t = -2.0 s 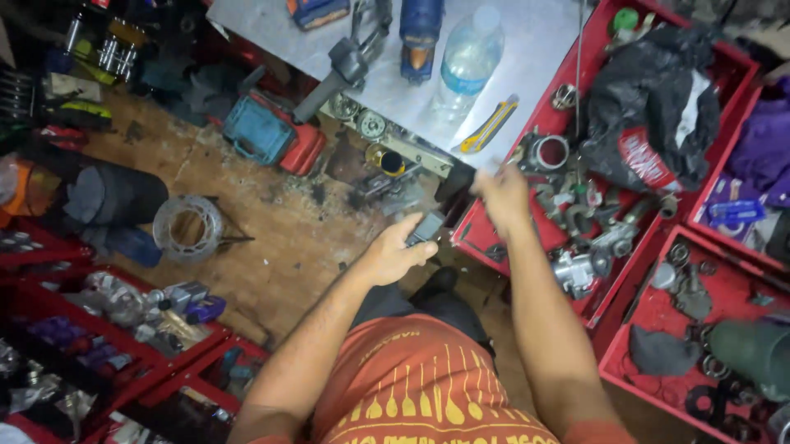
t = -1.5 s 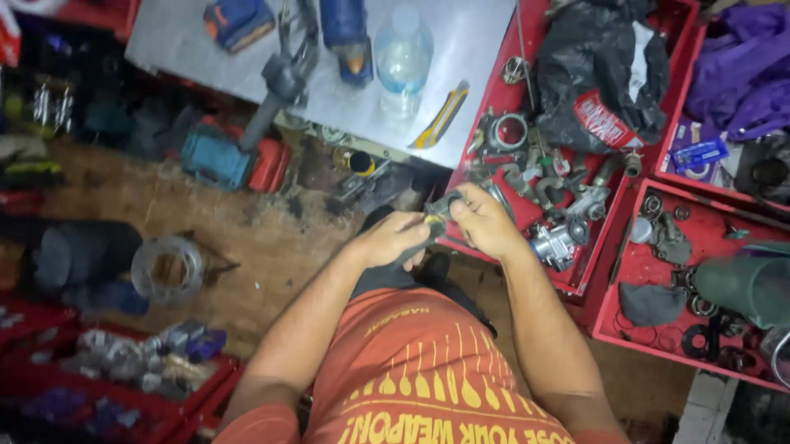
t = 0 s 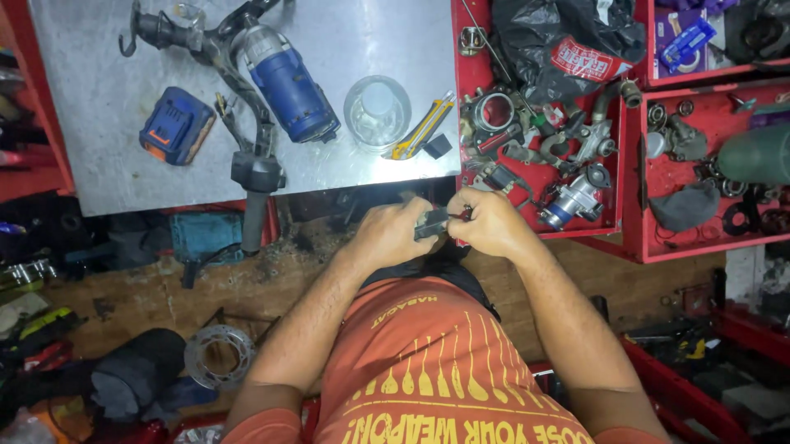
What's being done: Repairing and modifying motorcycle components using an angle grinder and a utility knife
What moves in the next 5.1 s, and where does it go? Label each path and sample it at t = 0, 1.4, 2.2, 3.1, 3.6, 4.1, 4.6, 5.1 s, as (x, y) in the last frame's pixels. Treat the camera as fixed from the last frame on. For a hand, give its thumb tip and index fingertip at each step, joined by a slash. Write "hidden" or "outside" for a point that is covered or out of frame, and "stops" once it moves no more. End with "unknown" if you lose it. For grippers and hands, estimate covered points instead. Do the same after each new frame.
grey plastic blade case: (430, 224) (449, 200) (451, 200) (455, 195) (455, 201) (452, 205) stops
black knife slider lock: hidden hidden hidden hidden hidden hidden (544, 215) (569, 205)
left hand: (434, 241)/(427, 210) (456, 208)/(448, 181) (455, 209)/(446, 182) (456, 194)/(452, 177) (458, 199)/(450, 183) (460, 218)/(456, 185) (464, 230)/(464, 194) (463, 231)/(461, 193)
right hand: (449, 222)/(452, 214) (499, 192)/(496, 192) (503, 197)/(503, 198) (502, 220)/(513, 218) (506, 215)/(508, 221) (513, 201)/(511, 197) (507, 213)/(515, 203) (533, 199)/(534, 189)

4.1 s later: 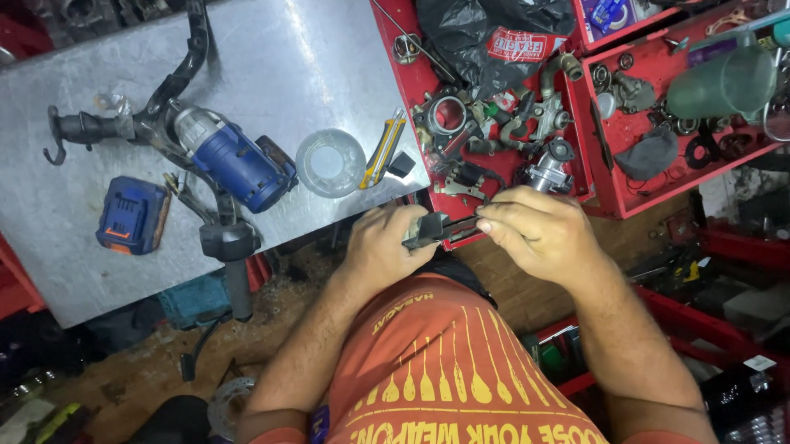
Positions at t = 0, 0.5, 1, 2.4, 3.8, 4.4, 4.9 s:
grey plastic blade case: (426, 229) (433, 232) (430, 231) (337, 238) (440, 274) (585, 393) outside
black blade case cap: (400, 164) (400, 164) (400, 164) (400, 164) (405, 284) (568, 402) outside
snap-off knife blade: (462, 227) (461, 234) (468, 219) (422, 178) stops
black knife slider lock: hidden (516, 224) (538, 209) hidden hidden hidden hidden
left hand: (438, 239)/(425, 210) (445, 248)/(435, 215) (444, 249)/(432, 214) (360, 243)/(342, 220) (419, 300)/(418, 274) (538, 403)/(545, 380) outside
right hand: (483, 223)/(480, 218) (481, 230)/(486, 219) (502, 210)/(500, 200) (434, 200)/(439, 200) (456, 278)/(456, 265) (601, 401)/(610, 400) outside

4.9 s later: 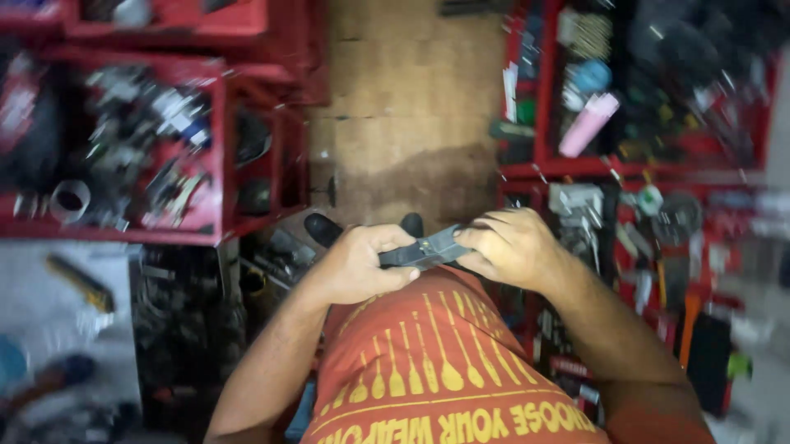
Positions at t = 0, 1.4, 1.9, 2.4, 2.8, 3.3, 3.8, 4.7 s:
yellow and grey utility knife: (81, 284) (81, 284) (81, 284) (81, 284) (48, 273) (55, 267) (117, 285) (39, 265)
grey plastic blade case: (442, 247) (577, 292) hidden hidden hidden hidden hidden hidden
snap-off knife blade: (104, 252) (104, 252) (104, 252) (104, 252) (104, 252) (104, 252) (88, 256) (37, 283)
left hand: (411, 278)/(418, 252) (499, 257)/(493, 231) (323, 251)/(302, 241) (152, 299)/(143, 300) (107, 283)/(85, 281) (80, 276)/(75, 269) (148, 290)/(126, 284) outside/(49, 247)
right hand: (456, 248)/(458, 234) (577, 319)/(581, 319) (611, 312)/(625, 303) (541, 206)/(539, 195) (295, 197)/(298, 184) (184, 230)/(174, 224) (146, 246)/(161, 244) (138, 266)/(152, 263)

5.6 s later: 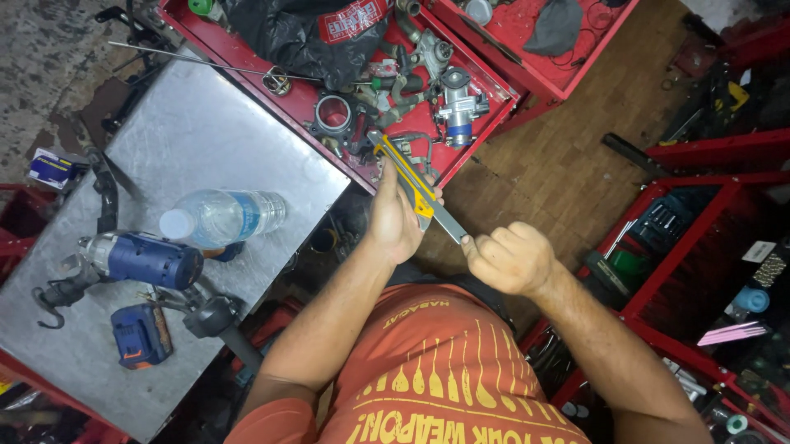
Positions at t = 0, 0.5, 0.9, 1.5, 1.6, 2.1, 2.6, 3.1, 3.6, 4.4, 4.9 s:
yellow and grey utility knife: (404, 175) (427, 159) (465, 151) (586, 127) (625, 125) outside outside outside outside outside outside
snap-off knife blade: (447, 222) (447, 201) (485, 201) (602, 183) (639, 182) outside outside hidden hidden hidden hidden
black knife slider lock: hidden (498, 221) (511, 229) (622, 203) (660, 200) outside outside outside outside outside outside
left hand: (384, 160)/(420, 172) (448, 193)/(440, 165) (482, 195)/(476, 155) (591, 171)/(586, 126) (633, 171)/(623, 119) outside outside outside outside outside outside
right hand: (467, 239)/(472, 246) (491, 235)/(487, 198) (523, 223)/(521, 200) (614, 213)/(626, 212) (650, 208)/(663, 215) (771, 211)/outside outside outside outside outside outside

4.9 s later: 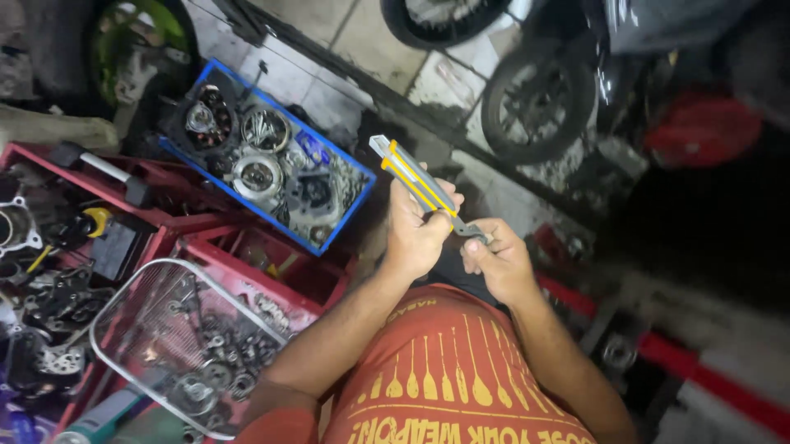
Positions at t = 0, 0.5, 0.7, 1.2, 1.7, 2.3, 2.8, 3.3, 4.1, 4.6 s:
yellow and grey utility knife: (416, 180) (493, 73) (521, 54) outside outside outside outside outside outside outside
black knife slider lock: (469, 231) (548, 133) (566, 114) (576, 31) hidden hidden hidden outside hidden hidden
left hand: (446, 214)/(426, 173) (528, 104)/(502, 59) (556, 90)/(535, 43) (563, 28)/(551, 1) outside outside outside outside outside outside
right hand: (468, 242)/(465, 231) (540, 137)/(534, 126) (557, 123)/(552, 107) (579, 24)/(571, 26) outside outside outside outside outside outside

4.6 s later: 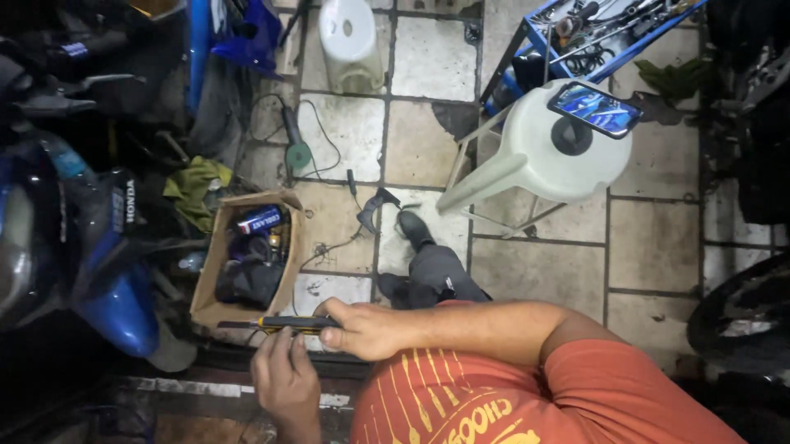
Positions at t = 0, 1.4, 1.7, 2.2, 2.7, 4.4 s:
yellow and grey utility knife: (294, 324) outside outside outside (274, 53) (383, 76)
snap-off knife blade: (237, 324) hidden outside outside (254, 96) (403, 112)
left hand: (297, 336)/(286, 330) outside outside outside (274, 42)/(274, 50) unknown
right hand: (323, 336)/(323, 321) outside outside outside (281, 37)/(279, 43) (384, 86)/(392, 79)

